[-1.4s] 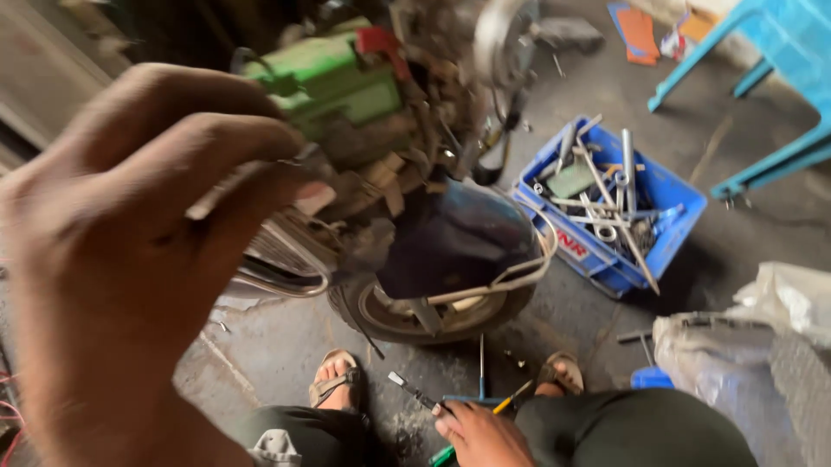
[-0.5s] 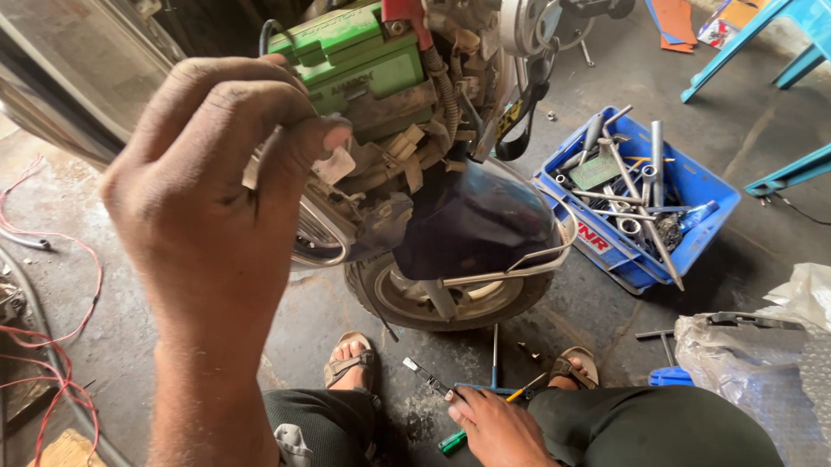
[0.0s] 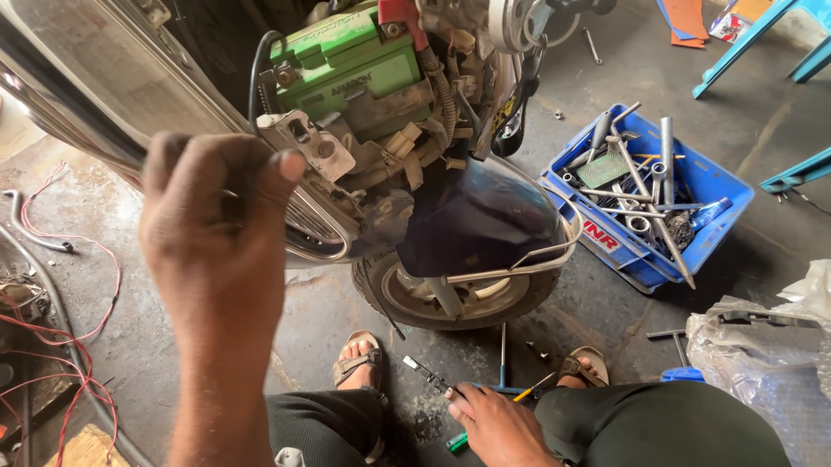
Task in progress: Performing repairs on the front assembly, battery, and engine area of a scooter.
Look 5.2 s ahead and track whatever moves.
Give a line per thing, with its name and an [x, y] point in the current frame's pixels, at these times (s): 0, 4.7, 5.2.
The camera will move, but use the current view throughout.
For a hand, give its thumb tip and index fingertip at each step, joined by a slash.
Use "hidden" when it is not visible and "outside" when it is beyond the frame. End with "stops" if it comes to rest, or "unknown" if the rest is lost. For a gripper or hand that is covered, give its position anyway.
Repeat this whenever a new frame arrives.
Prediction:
metal ignition lock assembly: [506, 16] outside outside
key with black and yellow strap: [578, 5] [578, 5] outside
left hand: [298, 152]/[273, 169] [387, 73]/outside [354, 29]/[336, 1]

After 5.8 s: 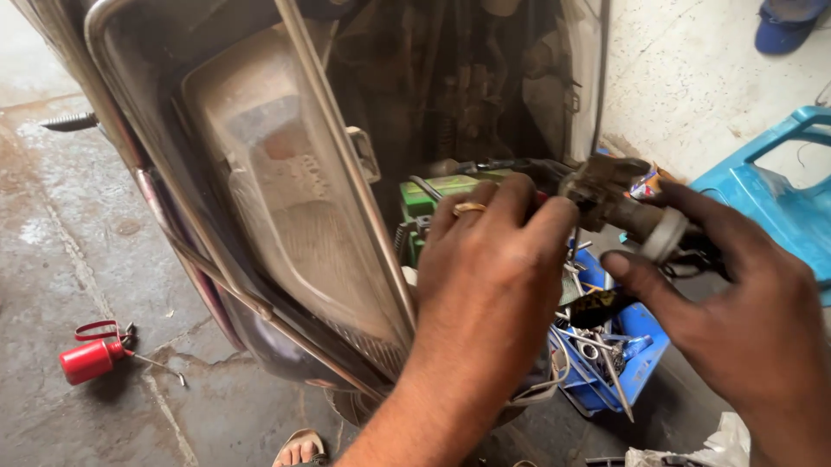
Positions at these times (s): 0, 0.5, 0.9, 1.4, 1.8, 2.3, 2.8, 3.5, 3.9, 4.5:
metal ignition lock assembly: [623, 208] [601, 208] [597, 203] [592, 205] [591, 203] [585, 204] [595, 208] [614, 191] [643, 159] [586, 193]
key with black and yellow strap: [701, 253] [661, 282] [667, 271] [682, 277] [682, 276] [670, 277] [681, 268] [761, 207] [752, 214] [730, 228]
left hand: [549, 236]/[557, 225] [533, 242]/[544, 220] [555, 248]/[535, 224] [542, 246]/[525, 229] [538, 245]/[527, 227] [538, 249]/[530, 233] [555, 233]/[549, 193] [506, 215]/[505, 186] [512, 227]/[507, 194] [545, 219]/[509, 180]
right hand: [608, 267]/[677, 179] [579, 258]/[646, 207] [589, 255]/[646, 201] [596, 259]/[645, 203] [590, 256]/[638, 203] [579, 256]/[634, 203] [591, 270]/[634, 205] [660, 254]/[680, 168] [710, 201]/[691, 146] [608, 271]/[671, 162]

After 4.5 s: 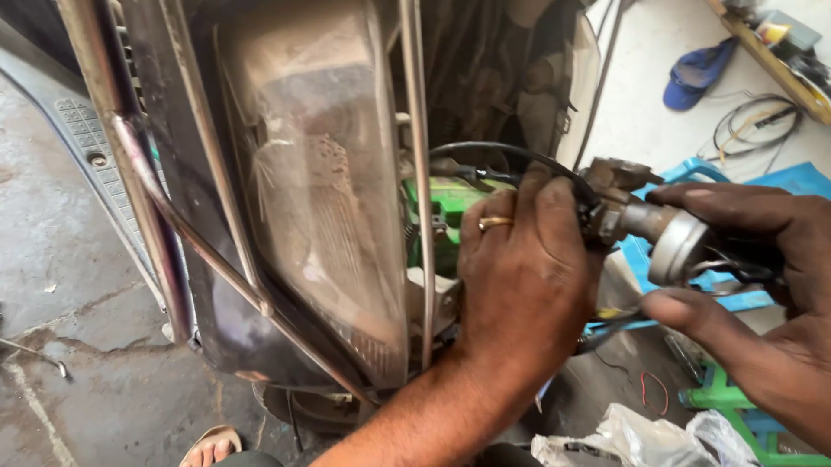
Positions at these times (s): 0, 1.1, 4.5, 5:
metal ignition lock assembly: [634, 215] [660, 236] [697, 170] [675, 211]
key with black and yellow strap: [740, 262] [729, 287] outside [760, 271]
left hand: [579, 233]/[562, 192] [640, 259]/[593, 196] [641, 191]/[618, 155] [648, 215]/[652, 147]
right hand: [661, 289]/[712, 199] [747, 289]/[723, 293] outside [740, 305]/[745, 284]

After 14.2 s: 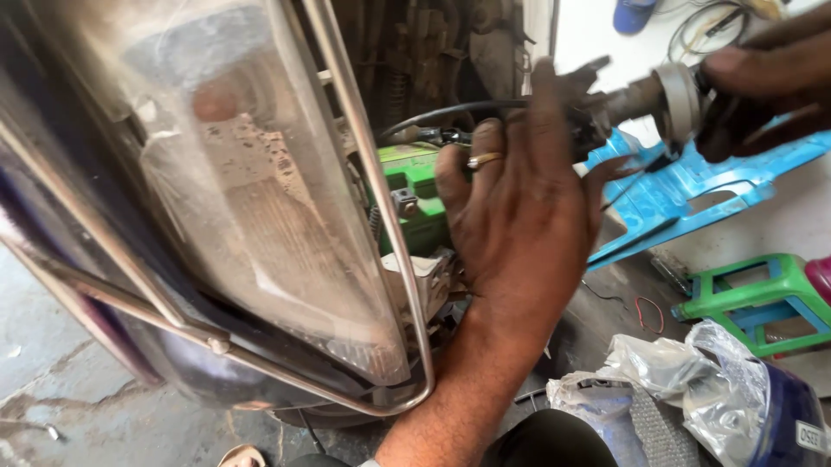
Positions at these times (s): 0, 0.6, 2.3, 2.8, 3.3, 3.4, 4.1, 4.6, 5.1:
metal ignition lock assembly: [623, 104] [629, 117] [589, 59] [585, 66] [580, 73] [561, 72] [575, 58] [571, 63] [568, 72]
key with black and yellow strap: hidden [718, 125] hidden hidden hidden hidden [619, 72] [615, 72] hidden
left hand: [601, 156]/[525, 64] [570, 161]/[573, 65] [529, 111]/[562, 71] [533, 88]/[545, 80] [534, 85]/[537, 83] [533, 85]/[537, 76] [526, 100]/[544, 72] [531, 97]/[548, 72] [525, 98]/[560, 66]

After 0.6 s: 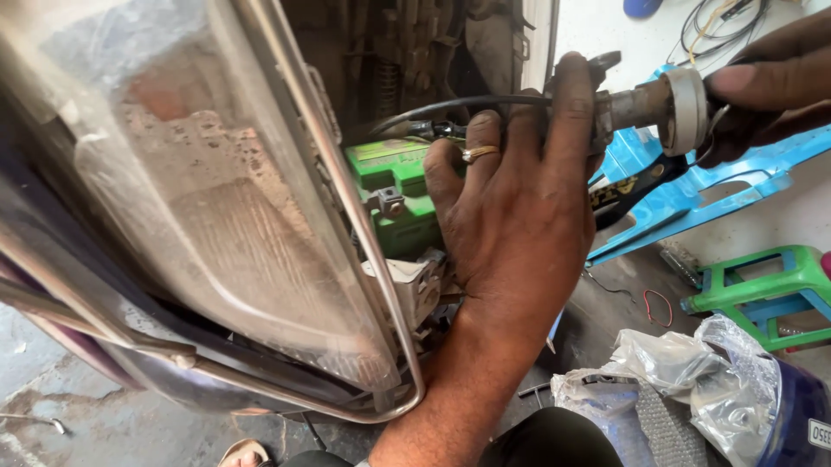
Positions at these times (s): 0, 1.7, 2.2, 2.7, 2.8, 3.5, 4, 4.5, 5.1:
metal ignition lock assembly: [634, 108] [585, 45] [580, 53] [575, 61] [558, 61] [570, 44] [567, 50] stops
key with black and yellow strap: [730, 114] hidden hidden hidden hidden [619, 59] [615, 59] hidden hidden
left hand: [569, 155]/[569, 53] [522, 103]/[556, 59] [526, 78]/[538, 70] [527, 75]/[530, 73] [526, 75]/[529, 65] [518, 91]/[536, 60] [524, 88]/[540, 60] [517, 89]/[554, 54] [527, 86]/[550, 61]

